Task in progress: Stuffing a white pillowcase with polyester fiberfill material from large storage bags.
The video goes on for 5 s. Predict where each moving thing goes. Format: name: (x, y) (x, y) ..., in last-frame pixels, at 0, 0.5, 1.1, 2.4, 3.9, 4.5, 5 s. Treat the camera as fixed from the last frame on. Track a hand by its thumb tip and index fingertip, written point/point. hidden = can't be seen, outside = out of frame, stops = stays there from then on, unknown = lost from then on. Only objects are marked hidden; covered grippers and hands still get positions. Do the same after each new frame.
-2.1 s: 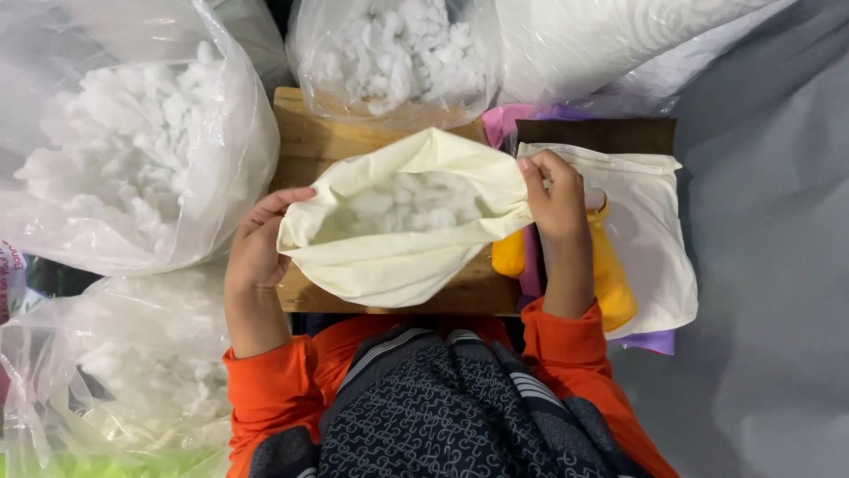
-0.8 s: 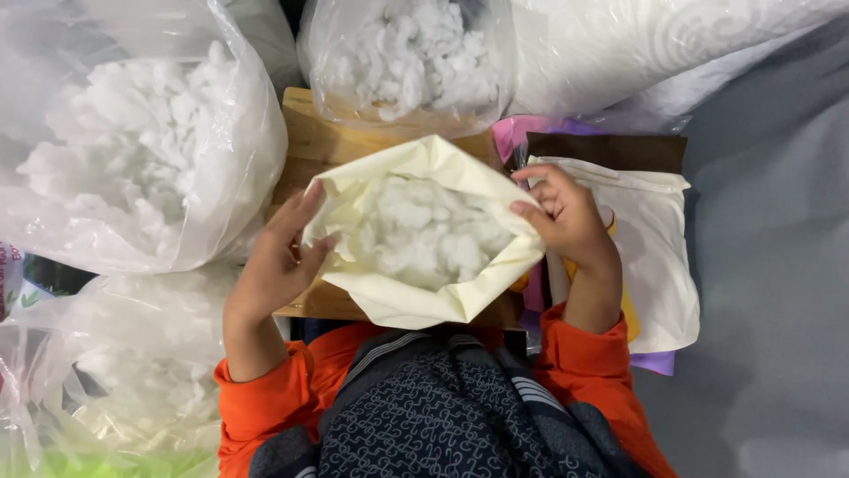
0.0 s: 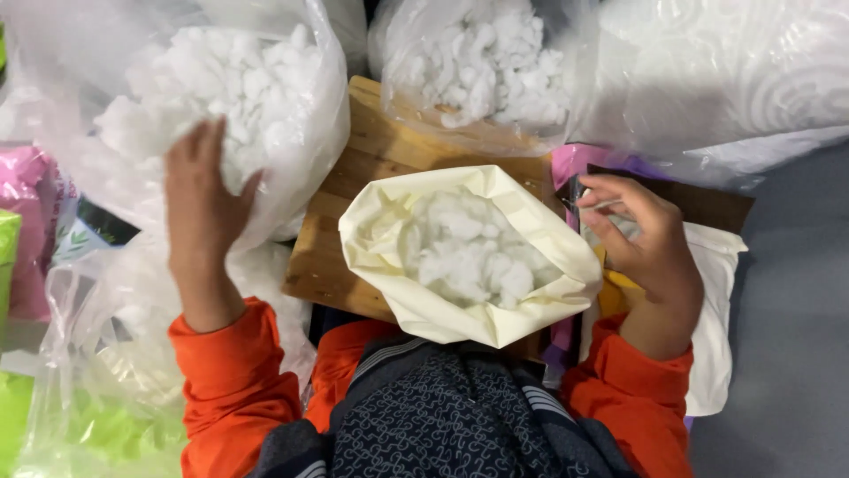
clump of white fiberfill: hidden hidden hidden (215, 372) (459, 236) (432, 234) (456, 231)
left hand: (264, 171)/(219, 116) (166, 299)/(137, 284) (225, 307)/(161, 298) (214, 391)/(205, 372) (459, 261)/(455, 225) (455, 266)/(442, 227) (482, 252)/(471, 229)
right hand: (587, 213)/(583, 181) (389, 390)/(379, 380) (309, 310)/(307, 277) (251, 400)/(232, 358) (512, 271)/(525, 264) (503, 266)/(508, 267) (497, 270)/(500, 282)

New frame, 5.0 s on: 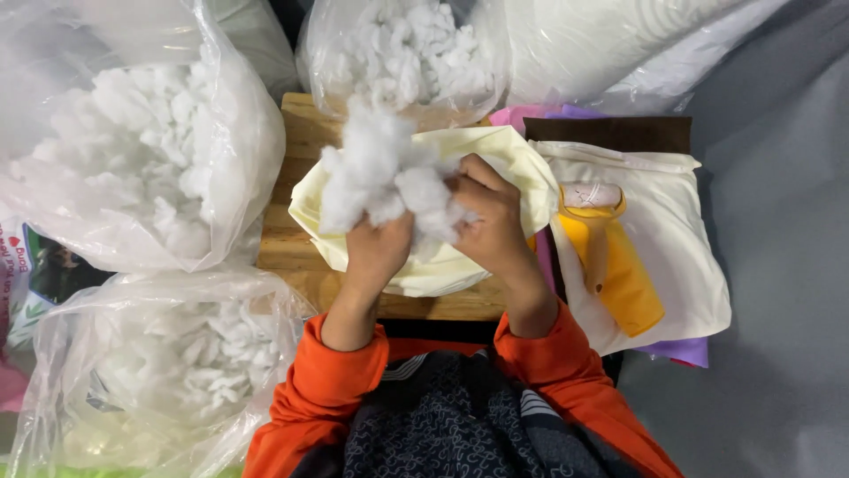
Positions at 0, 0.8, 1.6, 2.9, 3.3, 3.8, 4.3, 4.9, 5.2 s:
cream-white zippered pillowcase: (424, 212) (424, 212) (424, 212) (424, 212) (417, 204) (427, 201) (409, 222) (422, 207) (416, 222)
clump of white fiberfill: (387, 177) (440, 204) (434, 188) (427, 187) hidden hidden hidden hidden hidden
left hand: (423, 198)/(408, 181) (450, 217)/(449, 177) (373, 193)/(382, 180) (354, 222)/(332, 184) (309, 190)/(315, 184) (296, 202)/(288, 193) (428, 252)/(419, 167) (410, 236)/(428, 190) (351, 223)/(353, 205)
right hand: (432, 197)/(437, 208) (419, 223)/(425, 165) (466, 189)/(476, 178) (558, 180)/(559, 169) (550, 176)/(539, 162) (584, 174)/(575, 178) (495, 231)/(491, 208) (459, 215)/(437, 201) (496, 223)/(475, 230)

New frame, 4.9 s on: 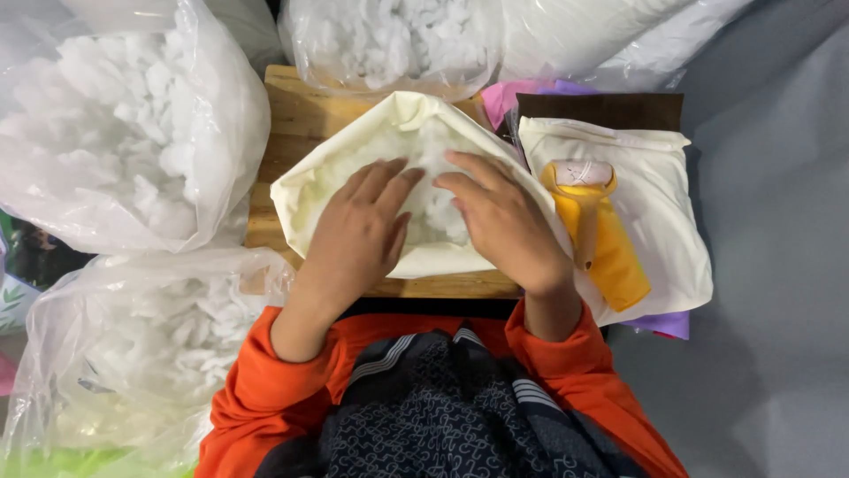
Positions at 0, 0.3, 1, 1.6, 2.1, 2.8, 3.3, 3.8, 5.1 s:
cream-white zippered pillowcase: (417, 189) (409, 203) (392, 186) stops
clump of white fiberfill: hidden hidden hidden hidden hidden (162, 335) (224, 321) (450, 205) (408, 185)
left hand: (404, 218)/(422, 171) (342, 204)/(343, 184) (244, 288)/(234, 269) (185, 334)/(146, 306) (166, 309)/(135, 304) (166, 358)/(129, 333) (78, 401)/(62, 399) (145, 279)/(115, 253) (407, 247)/(387, 132)
right hand: (454, 197)/(431, 183) (490, 203)/(469, 211) (389, 235)/(377, 244) (195, 328)/(150, 284) (251, 339)/(215, 328) (186, 345)/(167, 315) (256, 324)/(233, 294) (377, 244)/(357, 211) (415, 198)/(429, 160)

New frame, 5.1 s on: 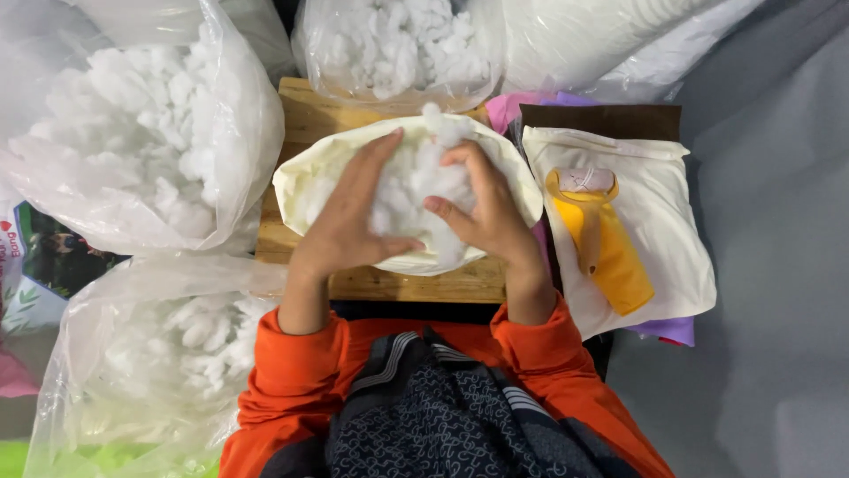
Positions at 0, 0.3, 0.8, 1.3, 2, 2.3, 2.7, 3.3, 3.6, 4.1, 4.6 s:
clump of white fiberfill: (422, 186) (423, 190) (406, 182) (387, 176) (381, 176) (382, 162) (380, 176) (396, 168) (381, 179) (395, 154) (399, 184)
left hand: (419, 246)/(402, 135) (407, 205)/(417, 162) (350, 177)/(355, 153) (365, 172)/(373, 160) (366, 168)/(375, 169) (332, 167)/(328, 135) (350, 165)/(362, 151) (356, 183)/(349, 157) (286, 215)/(293, 145) (387, 208)/(353, 117) (326, 230)/(268, 148)
right hand: (428, 199)/(442, 163) (453, 188)/(452, 171) (473, 179)/(470, 140) (398, 222)/(402, 179) (402, 188)/(389, 174) (434, 159)/(436, 140) (413, 181)/(400, 166) (442, 161)/(440, 142) (424, 190)/(417, 172) (394, 193)/(392, 192) (549, 161)/(538, 163)

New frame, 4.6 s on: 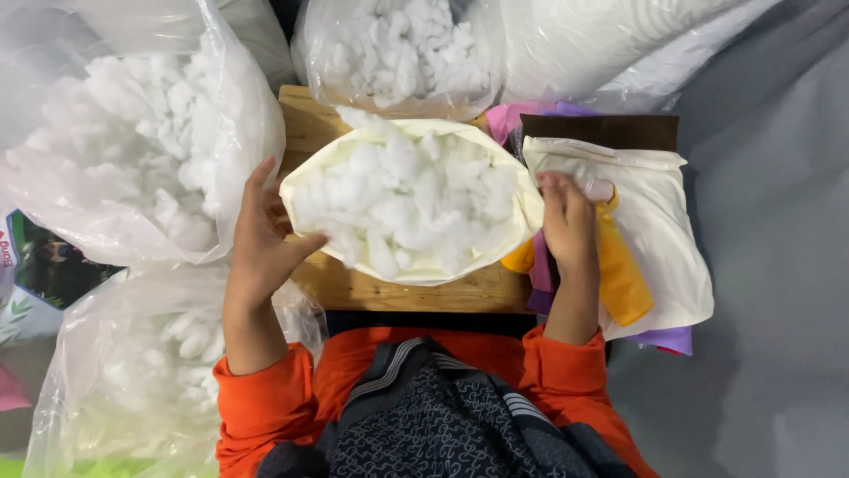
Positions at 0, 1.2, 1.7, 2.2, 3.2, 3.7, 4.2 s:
cream-white zippered pillowcase: (411, 202) (419, 219) (435, 192) (436, 200) (429, 156) (404, 195) (405, 197)
left hand: (327, 242)/(269, 160) (229, 187)/(274, 169) (238, 177)/(259, 120) (280, 165)/(252, 152) (103, 31)/(137, 22) (494, 252)/(496, 160) (516, 224)/(498, 219)
right hand: (550, 174)/(539, 175) (581, 184)/(584, 176) (567, 164)/(603, 97) (604, 155)/(593, 143) (645, 87)/(693, 65) (566, 209)/(580, 184) (522, 232)/(531, 221)

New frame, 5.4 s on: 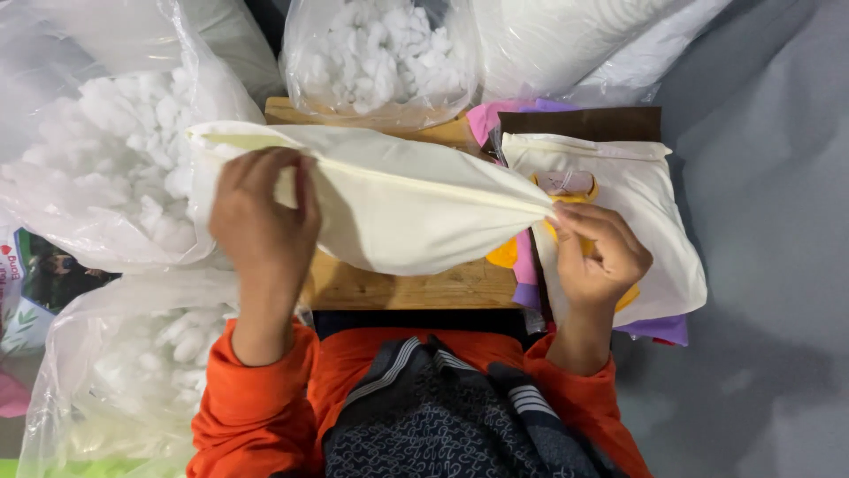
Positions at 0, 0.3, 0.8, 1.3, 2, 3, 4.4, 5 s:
cream-white zippered pillowcase: (385, 197) (396, 210) (401, 133) (398, 221) stops
left hand: (300, 168)/(301, 164) (178, 171)/(180, 172) (263, 124)/(270, 119) (289, 258)/(287, 229) (393, 192)/(395, 154) (389, 165)/(357, 143) (399, 259)/(395, 224) (394, 240)/(382, 199)
right hand: (549, 204)/(553, 217) (590, 204)/(597, 206) (648, 97)/(658, 100) (523, 263)/(523, 245) (415, 182)/(418, 152) (409, 164)/(419, 138) (405, 248)/(405, 216) (445, 233)/(450, 199)

